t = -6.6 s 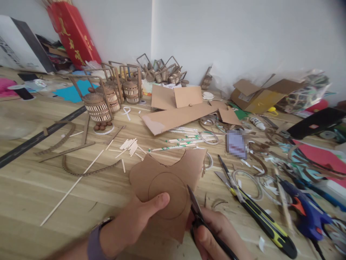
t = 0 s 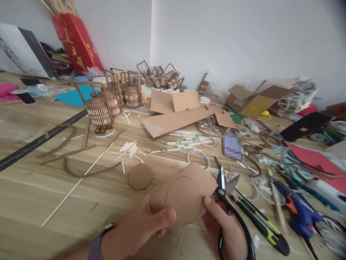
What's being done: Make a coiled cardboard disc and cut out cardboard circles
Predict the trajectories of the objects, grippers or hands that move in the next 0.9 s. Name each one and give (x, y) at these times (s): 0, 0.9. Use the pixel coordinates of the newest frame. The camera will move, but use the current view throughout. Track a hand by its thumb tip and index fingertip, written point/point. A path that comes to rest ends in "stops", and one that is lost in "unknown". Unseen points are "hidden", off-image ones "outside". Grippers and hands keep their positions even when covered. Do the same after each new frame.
cardboard piece with a drawn circle: (183, 199) (165, 192)
left hand: (179, 208)/(163, 229) (168, 192)/(167, 192)

